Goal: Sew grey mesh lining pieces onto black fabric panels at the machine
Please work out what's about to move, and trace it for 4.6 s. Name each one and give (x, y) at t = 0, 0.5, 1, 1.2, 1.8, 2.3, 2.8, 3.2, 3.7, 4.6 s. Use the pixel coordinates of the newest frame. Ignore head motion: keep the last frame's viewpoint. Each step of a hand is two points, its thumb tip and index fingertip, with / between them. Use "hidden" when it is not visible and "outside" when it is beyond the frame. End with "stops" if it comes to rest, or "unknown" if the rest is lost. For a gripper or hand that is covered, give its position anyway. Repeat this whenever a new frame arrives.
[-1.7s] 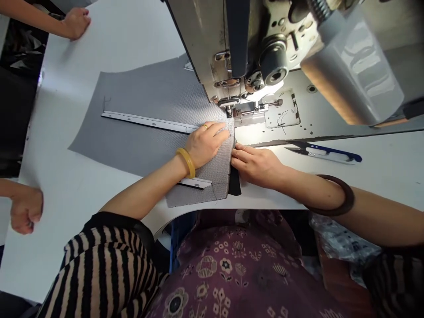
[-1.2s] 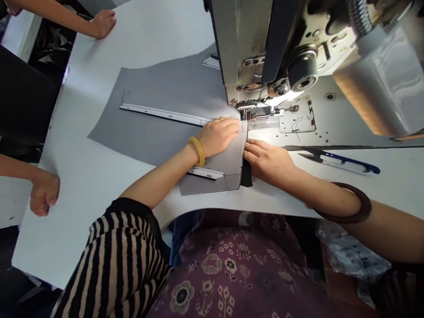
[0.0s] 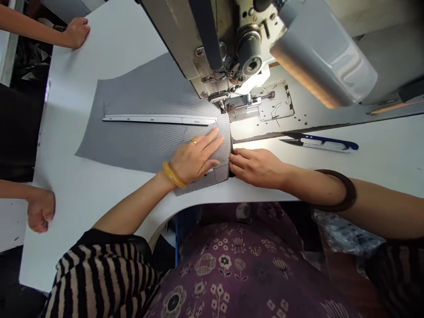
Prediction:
large black fabric panel with grey backing: (159, 119) (156, 112) (154, 101) (155, 101) (158, 103) (156, 103) (154, 93) (151, 85) (154, 84) (147, 85)
left hand: (222, 165)/(223, 141) (221, 152)/(221, 128) (225, 152)/(221, 122) (215, 158)/(220, 134) (216, 154)/(223, 135) (221, 152)/(226, 136) (219, 142)/(225, 125) (221, 134)/(224, 118) (209, 133)/(222, 126) (218, 135)/(225, 131)
right hand: (234, 165)/(235, 167) (233, 162)/(232, 162) (228, 151)/(227, 146) (232, 154)/(227, 154) (232, 153)/(231, 157) (233, 151)/(237, 158) (229, 147)/(233, 146) (227, 141)/(229, 136) (228, 143)/(230, 137) (237, 139)/(236, 135)

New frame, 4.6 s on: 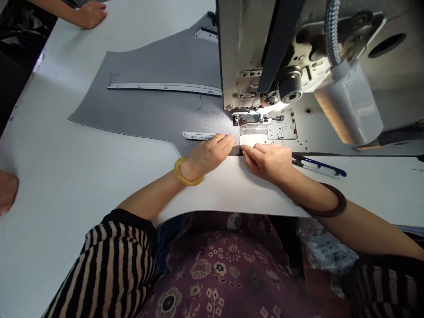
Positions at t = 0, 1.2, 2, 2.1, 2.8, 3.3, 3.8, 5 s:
large black fabric panel with grey backing: (169, 87) (170, 89) (167, 78) (167, 75) (165, 73) (158, 71) (148, 77) (13, 97)
left hand: (228, 145)/(233, 142) (231, 143)/(232, 144) (224, 134)/(229, 136) (224, 132)/(230, 133) (226, 128)/(230, 132) (224, 127)/(229, 124) unknown
right hand: (244, 152)/(242, 148) (242, 156)/(237, 149) (239, 152)/(238, 140) (239, 152)/(238, 140) (239, 152)/(238, 139) (245, 151)/(243, 142) (246, 150)/(245, 145) (89, 248)/(107, 239)

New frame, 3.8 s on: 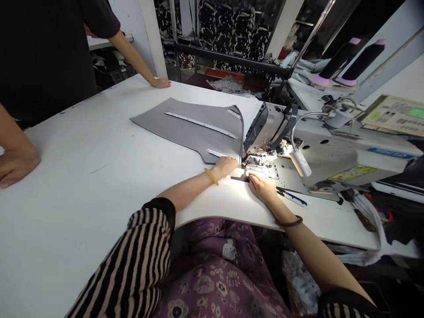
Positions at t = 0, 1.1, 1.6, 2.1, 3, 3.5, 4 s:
large black fabric panel with grey backing: (201, 125) (192, 132) (171, 177) (190, 168) (184, 171) (190, 166) (199, 173)
right hand: (250, 180)/(247, 178) (166, 211)/(163, 215) (211, 200)/(208, 167) (241, 180)/(240, 167) (226, 199)/(223, 182) (225, 199)/(224, 181) (222, 214)/(220, 191)

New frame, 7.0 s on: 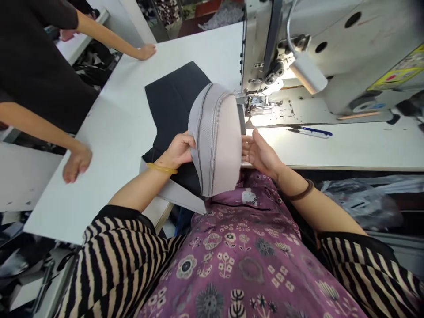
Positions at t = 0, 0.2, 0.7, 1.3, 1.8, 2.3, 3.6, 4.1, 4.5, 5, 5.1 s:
large black fabric panel with grey backing: (178, 119) (178, 119) (178, 119) (178, 119) (178, 119) (211, 95) (207, 98) stops
curved grey mesh lining piece: (215, 141) (212, 159) (222, 138) (218, 140) (221, 145) (221, 148) (225, 144) (224, 144) (224, 143) (225, 140) (226, 140)
left hand: (192, 146)/(201, 137) (201, 155)/(221, 150) (191, 108)/(191, 111) (236, 120)/(237, 112) (236, 134)/(240, 120) (232, 135)/(241, 126) (238, 125)/(247, 117) (238, 125)/(247, 118) (237, 125)/(247, 119) (242, 122)/(246, 125) (244, 129)/(245, 124)
right hand: (254, 127)/(236, 142) (243, 132)/(241, 115) (248, 144)/(257, 154) (229, 150)/(228, 151) (243, 149)/(242, 155) (241, 159)/(246, 164) (248, 144)/(250, 149) (249, 144)/(249, 149) stops

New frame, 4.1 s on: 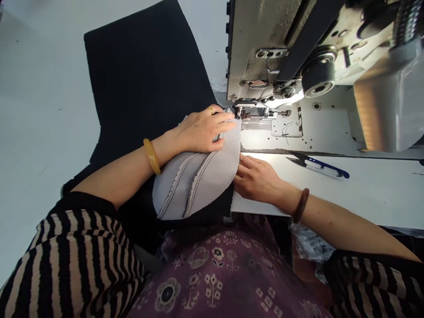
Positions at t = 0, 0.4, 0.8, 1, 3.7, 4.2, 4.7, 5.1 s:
curved grey mesh lining piece: (199, 168) (198, 167) (199, 163) (201, 162) (190, 162) (188, 163) (202, 165) (198, 165)
white plastic strip with black edge: hidden hidden hidden hidden hidden outside outside (256, 179)
left hand: (220, 137)/(235, 125) (220, 138)/(235, 126) (227, 138)/(233, 138) (228, 149)/(231, 135) (218, 149)/(216, 136) (222, 152)/(224, 135) (224, 152)/(226, 135) (225, 154)/(228, 138)
right hand: (233, 175)/(233, 177) (232, 176)/(232, 178) (233, 175)/(231, 178) (235, 174)/(229, 174) (373, 249)/(366, 239) outside (363, 246)/(318, 204) (248, 172)/(235, 170)

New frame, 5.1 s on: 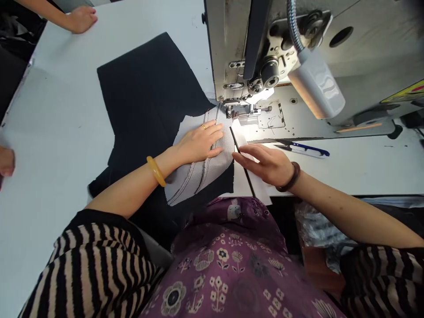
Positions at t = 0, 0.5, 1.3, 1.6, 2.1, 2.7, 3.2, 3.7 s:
white plastic strip with black edge: (249, 163) (251, 157) (227, 138) (228, 154) (229, 153) (230, 151) (231, 151) (231, 146)
left hand: (221, 149)/(223, 136) (220, 149)/(223, 134) (218, 135)/(216, 140) (220, 128)/(221, 131) (219, 133)/(226, 131) (219, 131)/(227, 126) stops
right hand: (240, 157)/(231, 160) (239, 163)/(236, 154) (220, 148)/(231, 143) (236, 157)/(222, 150) (233, 158)/(221, 155) (237, 156)/(224, 154) (236, 155)/(225, 152) (234, 151)/(224, 148)

